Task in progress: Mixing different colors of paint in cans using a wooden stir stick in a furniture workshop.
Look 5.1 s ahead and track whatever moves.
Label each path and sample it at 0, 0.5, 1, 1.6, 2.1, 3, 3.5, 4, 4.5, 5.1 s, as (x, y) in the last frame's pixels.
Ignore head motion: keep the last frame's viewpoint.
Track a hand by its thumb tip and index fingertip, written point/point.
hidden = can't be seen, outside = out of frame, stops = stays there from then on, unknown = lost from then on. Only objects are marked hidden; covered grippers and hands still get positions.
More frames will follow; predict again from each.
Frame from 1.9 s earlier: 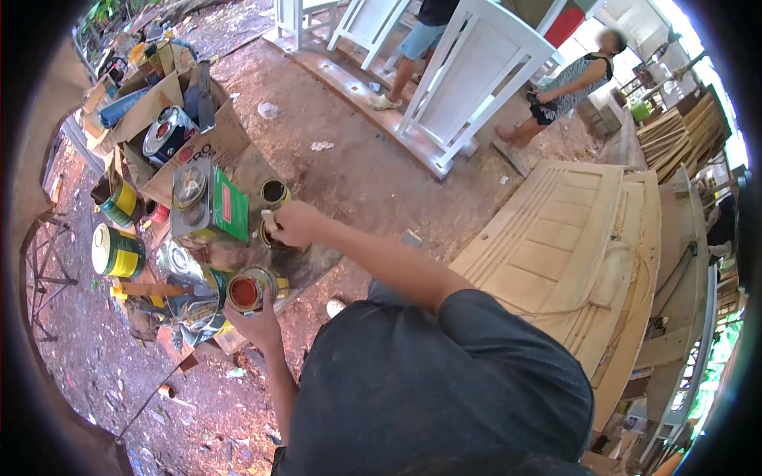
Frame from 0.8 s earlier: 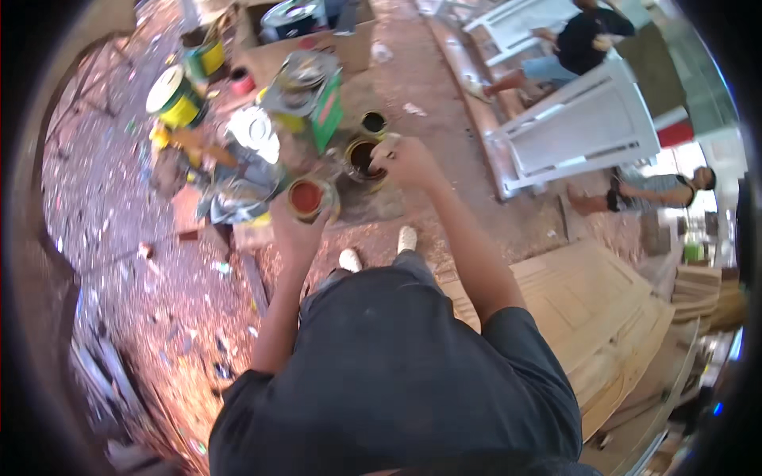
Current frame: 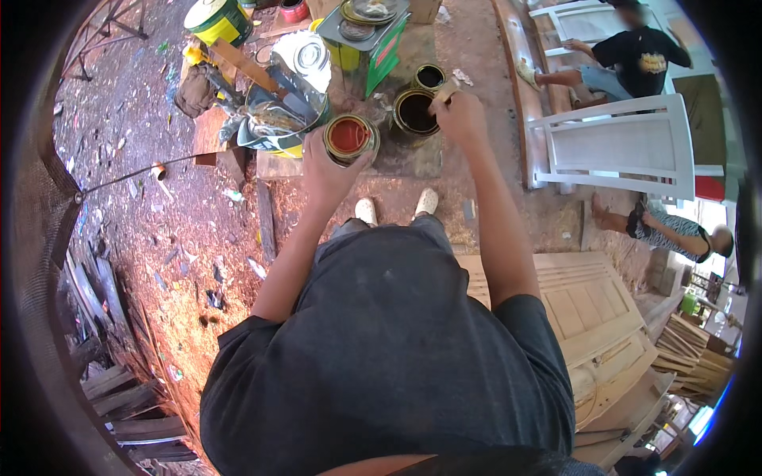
small can of red paint: (348, 137) (346, 137) (334, 153) (321, 173) (347, 157) (351, 153) stops
wooden stir stick: (443, 96) (435, 92) (437, 111) (443, 129) (443, 129) (443, 129) (443, 129) (443, 129) (443, 129) (432, 98)
right hand: (430, 99)/(436, 100) (425, 95)/(434, 101) (431, 113)/(446, 124) (361, 155)/(356, 156) (387, 176)/(384, 172) (408, 191)/(408, 191) (415, 181)/(412, 180) (434, 167)/(440, 166) (443, 142)/(447, 122) (427, 92)/(432, 94)

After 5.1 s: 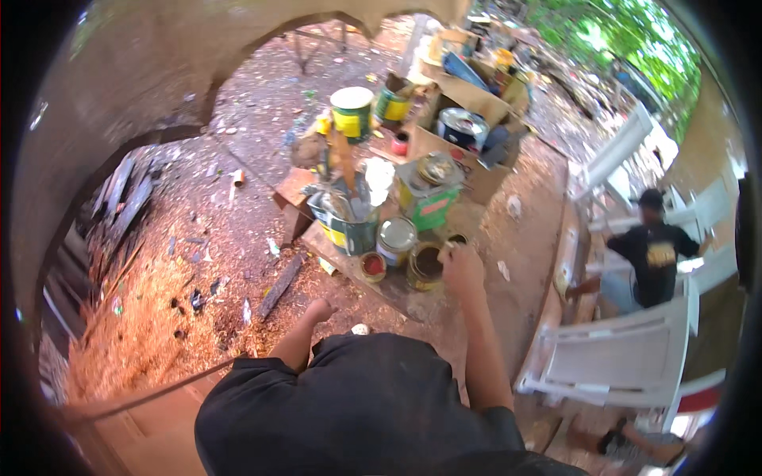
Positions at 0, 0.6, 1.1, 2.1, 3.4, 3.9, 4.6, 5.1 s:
left hand: (338, 307)/(328, 307) (343, 309)/(333, 308) (334, 308)/(335, 302) (335, 313)/(329, 311) (346, 314)/(335, 314) (347, 316)/(339, 311) (343, 316)/(331, 314) (331, 325)/(328, 325)
right hand: (445, 246)/(450, 251) (439, 251)/(442, 255) (438, 248)/(442, 255) (450, 245)/(450, 244) (448, 285)/(451, 296) (447, 274)/(454, 289) (446, 246)/(449, 245) (443, 247)/(444, 245)

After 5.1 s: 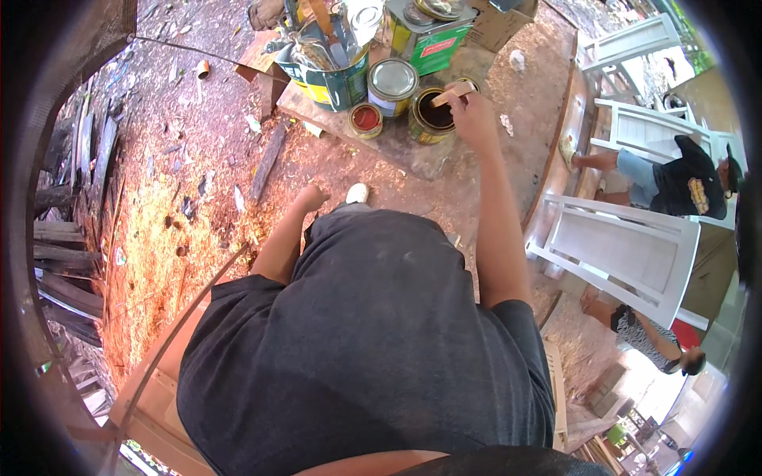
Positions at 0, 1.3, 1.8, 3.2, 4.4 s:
wooden stir stick: (452, 94) (523, 113) (534, 109) (493, 129) (511, 133)
left hand: (325, 196)/(322, 196) (333, 191)/(320, 189) (331, 191)/(320, 190) (369, 135)/(347, 109) (381, 137)/(360, 107)
right hand: (450, 94)/(450, 92) (562, 125)/(555, 116) (578, 130)/(573, 117) (514, 128)/(512, 122) (532, 137)/(528, 137)

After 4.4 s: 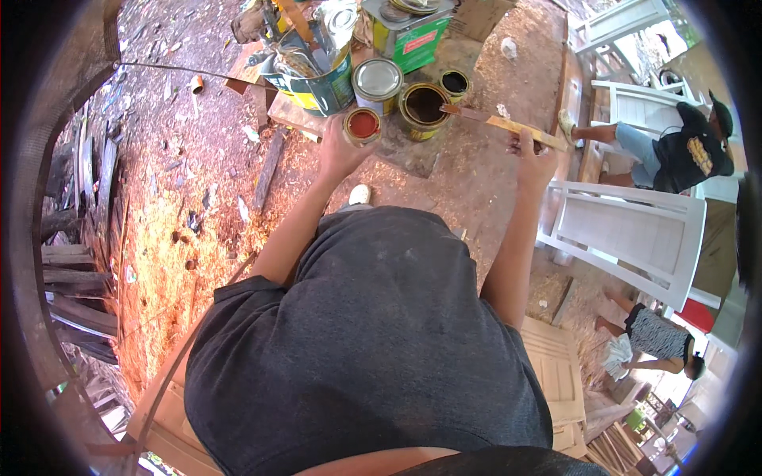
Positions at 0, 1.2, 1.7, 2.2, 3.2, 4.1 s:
small can of red paint: (363, 126) (392, 118) (393, 112) (385, 96) (358, 130) (350, 120)
wooden stir stick: (502, 124) (481, 125) (459, 116) (498, 105) (440, 94) (454, 102)
left hand: (374, 138)/(350, 110) (400, 139)/(377, 100) (403, 129)/(378, 95) (398, 113)/(368, 86) (369, 139)/(348, 113) (400, 109)/(391, 87)
right hand: (525, 126)/(521, 126) (512, 130)/(513, 122) (490, 116)/(486, 115) (522, 108)/(518, 109) (439, 92)/(444, 92) (444, 103)/(448, 103)

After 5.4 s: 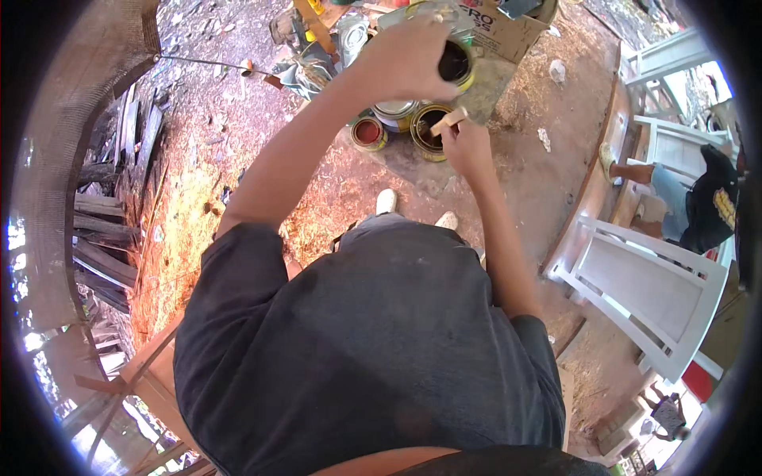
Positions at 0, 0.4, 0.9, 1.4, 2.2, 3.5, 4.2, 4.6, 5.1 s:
wooden stir stick: (449, 121) (449, 112) (453, 115) (443, 109) (453, 113) (459, 128) (534, 114) (506, 139) (514, 141)
small can of black paint: (454, 64) (395, 166) (409, 165) (411, 165) (407, 163) (411, 164) (396, 168) (391, 161) (389, 161)
left hand: (453, 85)/(442, 40) (401, 175)/(388, 144) (406, 175)/(400, 142) (416, 181)/(396, 144) (417, 179)/(402, 144) (417, 180)/(398, 146) (402, 186)/(388, 146) (399, 180)/(381, 138) (400, 179)/(380, 141)
right hand: (447, 120)/(454, 123) (448, 114)/(455, 120) (449, 115)/(460, 118) (438, 114)/(440, 108) (450, 110)/(460, 116) (452, 130)/(453, 124) (564, 124)/(563, 115) (528, 141)/(530, 138) (532, 147)/(534, 145)

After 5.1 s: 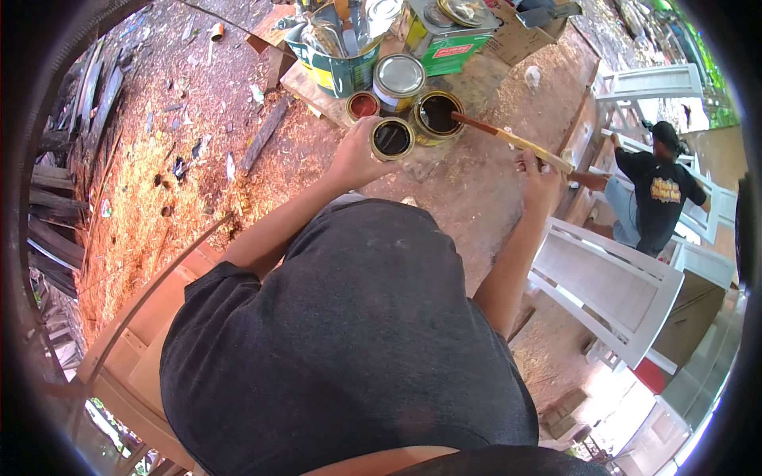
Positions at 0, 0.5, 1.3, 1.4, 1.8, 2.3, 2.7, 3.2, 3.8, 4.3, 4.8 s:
wooden stir stick: (512, 139) (518, 136) (512, 146) (510, 151) (511, 155) (481, 151) (489, 141) (523, 134) (467, 113) (471, 103) (471, 95)
small can of black paint: (392, 139) (394, 140) (397, 135) (398, 135) (404, 138) (415, 136) (415, 126) (412, 119) (392, 143) (404, 143) (412, 131)
left hand: (399, 159)/(384, 117) (402, 157)/(387, 116) (402, 153)/(386, 112) (403, 153)/(387, 113) (410, 155)/(397, 115) (413, 155)/(404, 110) (416, 147)/(401, 100) (417, 139)/(398, 95) (397, 159)/(379, 121) (406, 158)/(391, 120) (417, 146)/(401, 109)
right hand: (529, 148)/(530, 146) (538, 148)/(534, 145) (534, 157)/(527, 154) (532, 161)/(525, 159) (534, 164)/(528, 160) (490, 153)/(488, 151) (520, 144)/(514, 141) (556, 149)/(548, 144) (462, 112)/(468, 115) (461, 105)/(468, 110) (468, 96)/(475, 100)

